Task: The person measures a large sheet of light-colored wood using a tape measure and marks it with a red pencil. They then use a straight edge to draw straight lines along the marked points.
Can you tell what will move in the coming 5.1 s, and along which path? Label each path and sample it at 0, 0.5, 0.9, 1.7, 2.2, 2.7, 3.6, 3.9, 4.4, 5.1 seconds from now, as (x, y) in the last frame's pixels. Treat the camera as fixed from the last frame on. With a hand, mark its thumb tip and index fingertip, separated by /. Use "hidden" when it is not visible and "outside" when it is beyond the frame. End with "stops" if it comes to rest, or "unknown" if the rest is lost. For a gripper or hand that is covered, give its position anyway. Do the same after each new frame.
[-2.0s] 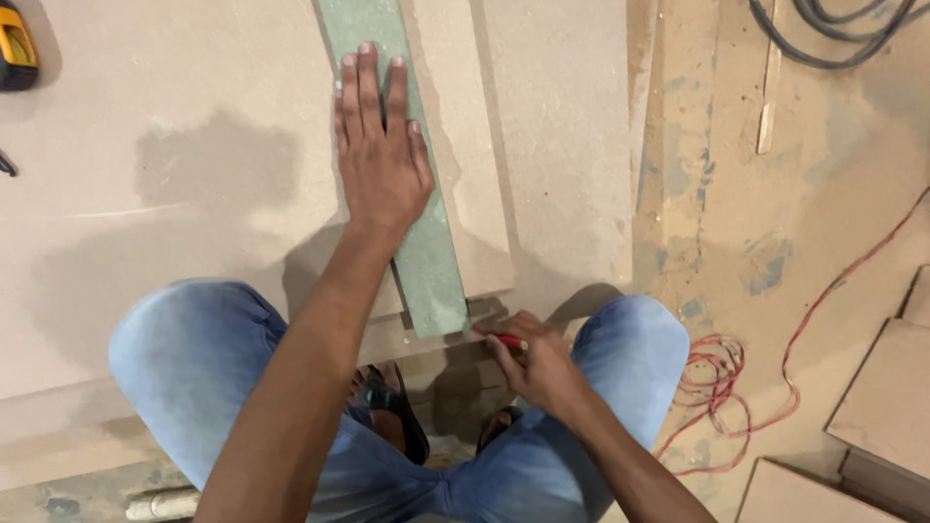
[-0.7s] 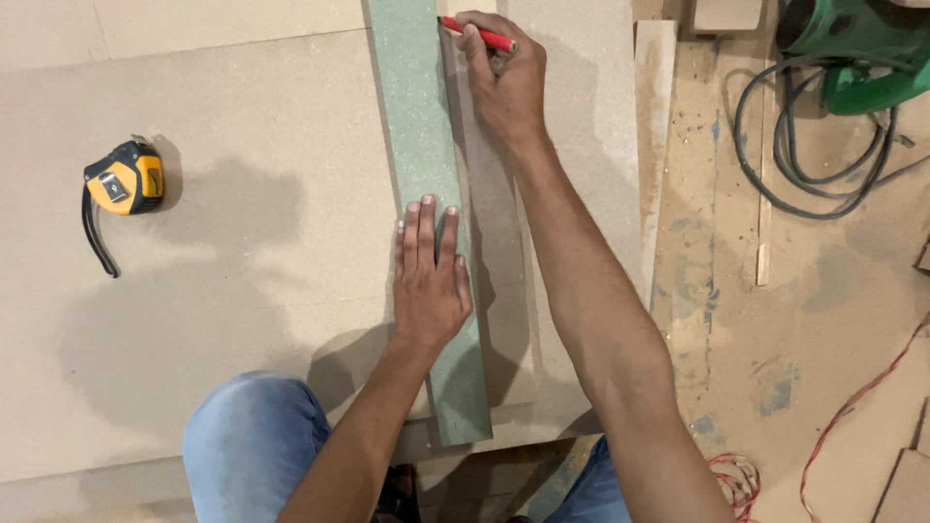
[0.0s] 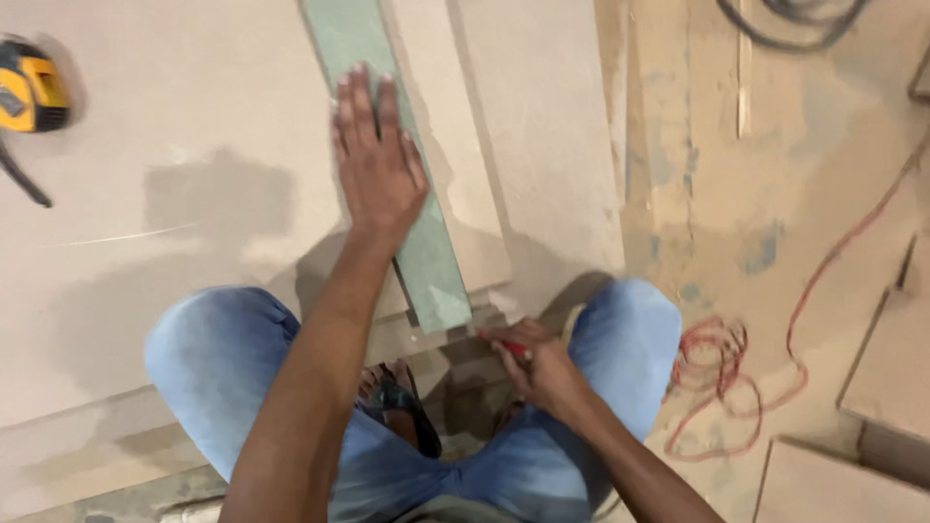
long green straight edge: (384, 131) (384, 131) (384, 131) (384, 131) (339, 113) outside outside stops
red pencil: (507, 347) (479, 244) outside (510, 382) (446, 392) (616, 129) (403, 305) (533, 212) (477, 270) (317, 227)
yellow and black tape measure: (26, 87) (26, 87) (26, 87) (26, 87) (26, 87) (26, 87) (26, 87) (26, 87) (145, 48) (332, 267)
left hand: (398, 134)/(380, 74) (394, 136)/(373, 72) (398, 146)/(376, 84) (417, 146)/(391, 87) (409, 255)/(330, 205) (417, 306)/(416, 254) (222, 384)/(253, 395) (100, 339)/(137, 334) (189, 59)/(118, 19) (331, 248)/(312, 217)
right hand: (495, 346)/(480, 330) (471, 244)/(459, 225) outside (498, 382)/(487, 363) (383, 431)/(438, 378) (541, 170)/(623, 94) (417, 331)/(390, 296) (512, 236)/(516, 199) (450, 268)/(439, 247) (304, 280)/(302, 244)

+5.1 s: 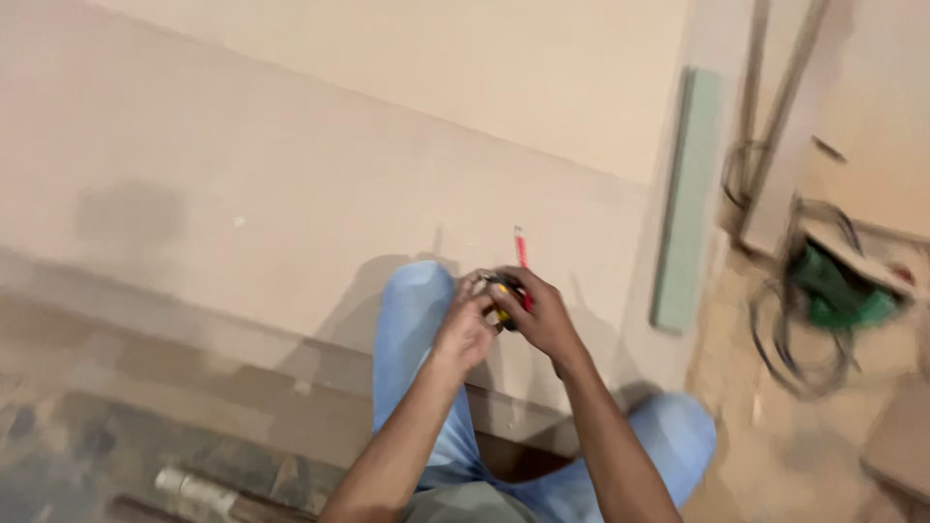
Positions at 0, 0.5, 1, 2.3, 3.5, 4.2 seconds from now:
red pencil: (523, 267) (492, 260) (462, 253) (403, 197) (367, 192) (397, 193)
yellow and black tape measure: (500, 301) (486, 295) (472, 290) (427, 218) (392, 211) (395, 225)
left hand: (495, 294)/(486, 274) (122, 191)/(127, 184) (399, 246)/(416, 244) (299, 246)/(253, 231) (301, 255)/(254, 240) (288, 254)/(246, 239)
right hand: (497, 293)/(499, 276) (560, 323)/(559, 317) (455, 278)/(451, 278) (412, 202)/(405, 206) (375, 195)/(369, 204) (388, 222)/(395, 216)

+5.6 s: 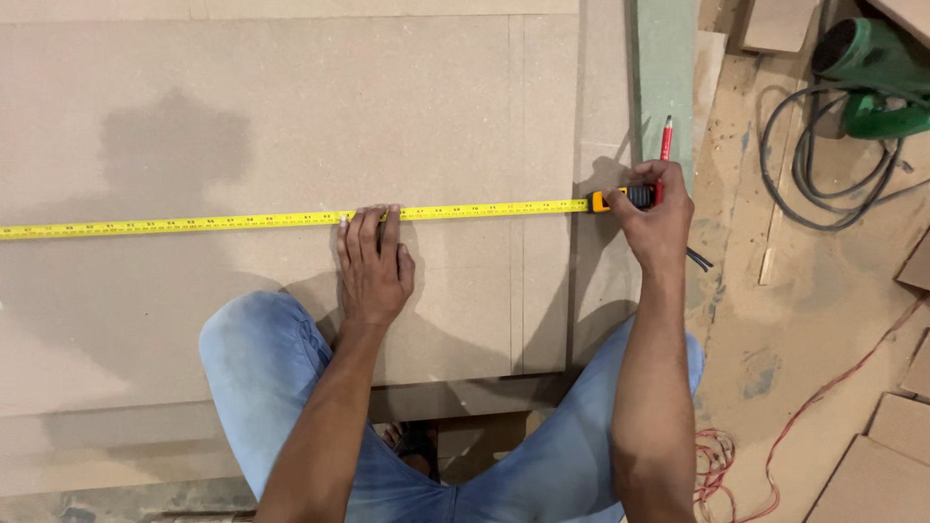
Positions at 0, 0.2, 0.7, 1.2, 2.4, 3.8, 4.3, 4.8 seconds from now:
red pencil: (664, 157) (648, 155) (649, 164) (654, 188) (581, 236) (591, 239) (559, 242) (530, 239)
yellow and black tape measure: (625, 199) (610, 199) (607, 204) (589, 209) (625, 216) stops
left hand: (405, 248)/(395, 206) (402, 250)/(394, 209) (399, 253)/(391, 211) (390, 258)/(381, 215) (411, 264)/(400, 220) stops
right hand: (610, 192)/(638, 172) (600, 192)/(626, 171) (594, 193)/(624, 172) (596, 198)/(630, 176) (561, 222)/(554, 205) (562, 223)/(559, 215) (532, 235)/(530, 222) (511, 235)/(499, 215)

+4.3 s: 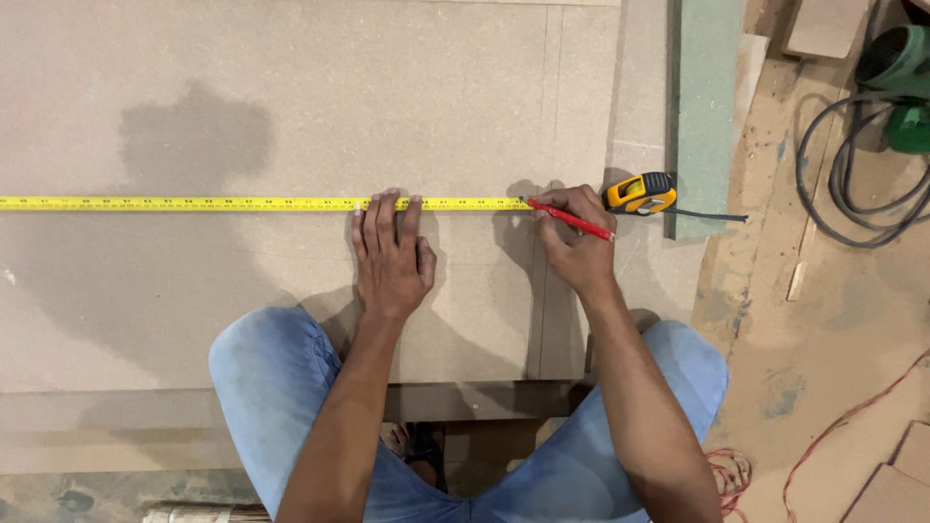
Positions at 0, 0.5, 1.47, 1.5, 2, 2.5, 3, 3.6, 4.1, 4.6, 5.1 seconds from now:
red pencil: (570, 219) (540, 217) (533, 212) (533, 212) (535, 212) (537, 211) (536, 212) (562, 200) (650, 176) (652, 169) (659, 176)
yellow and black tape measure: (641, 195) (641, 195) (641, 195) (641, 195) (641, 195) (641, 195) (641, 195) (641, 195) (628, 181) (638, 164) (635, 169)
right hand: (543, 212)/(541, 199) (521, 213)/(509, 192) (504, 208)/(500, 200) (504, 208)/(500, 200) (504, 210)/(500, 202) (504, 206)/(500, 199) (503, 205)/(498, 196) (531, 184)/(526, 173) (643, 148)/(630, 136) (603, 169)/(661, 136) (610, 171)/(653, 150)

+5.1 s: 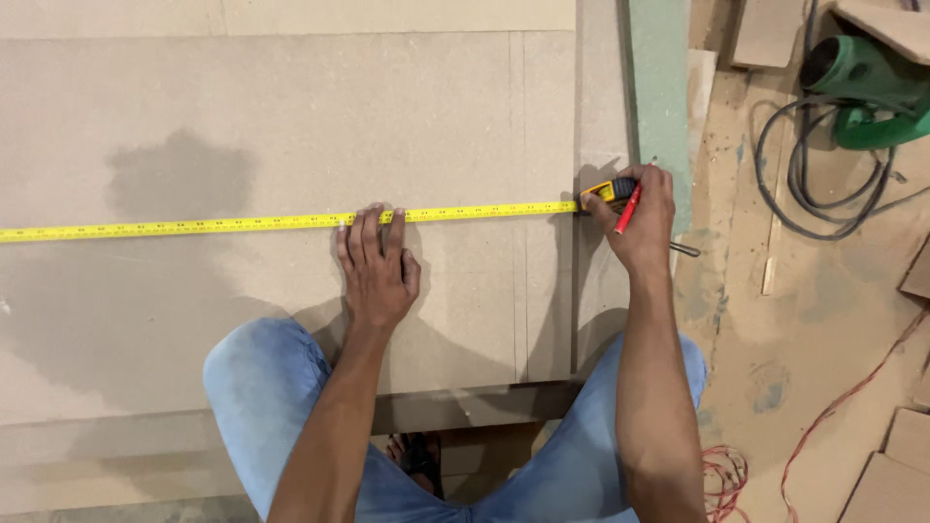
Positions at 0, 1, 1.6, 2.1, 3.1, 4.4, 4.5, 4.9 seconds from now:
red pencil: (632, 200) (622, 189) (609, 187) (608, 200) (592, 178) (618, 214) (617, 213) (612, 198)
yellow and black tape measure: (610, 193) (601, 192) (598, 183) (599, 189) (593, 183) (606, 203) (606, 202) (605, 190)
left hand: (408, 253)/(396, 208) (403, 253)/(392, 206) (397, 251)/(384, 208) (386, 250)/(372, 206) (387, 252)/(368, 209) (403, 254)/(386, 209) stops
right hand: (587, 196)/(625, 176) (605, 175)/(608, 162) (590, 180)/(600, 159) (576, 191)/(606, 165) (572, 193)/(587, 165) (590, 205)/(609, 183) (590, 205)/(609, 182) (586, 195)/(604, 171)

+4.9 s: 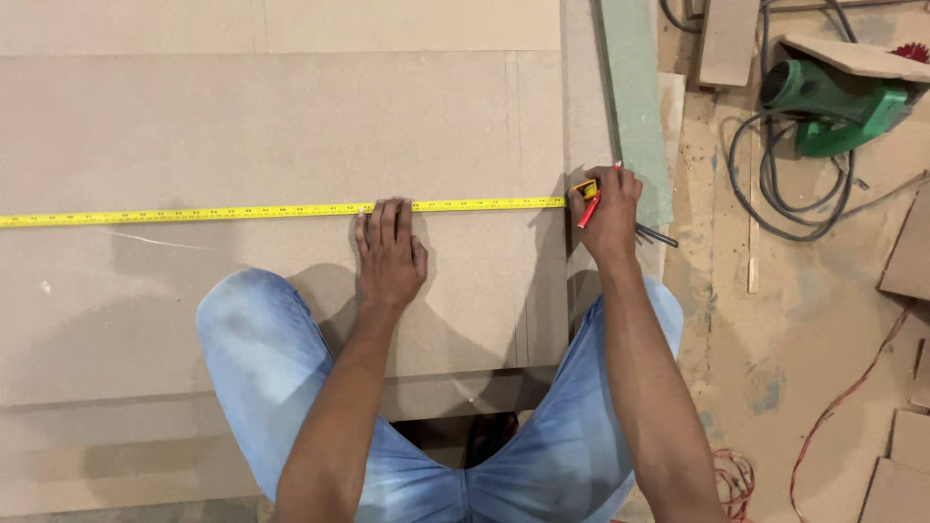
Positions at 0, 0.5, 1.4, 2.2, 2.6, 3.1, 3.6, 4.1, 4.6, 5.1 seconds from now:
red pencil: (597, 198) (596, 196) (596, 197) (592, 197) (591, 198) (594, 197) (593, 196) (582, 201) (557, 221) (566, 199)
right hand: (576, 197)/(590, 175) (576, 193)/(589, 171) (582, 187)/(587, 171) (579, 191)/(583, 173) (578, 194)/(582, 173) (580, 191)/(584, 173) (583, 176)/(585, 162) (573, 183)/(570, 169) (540, 197)/(530, 186) (566, 183)/(557, 160)

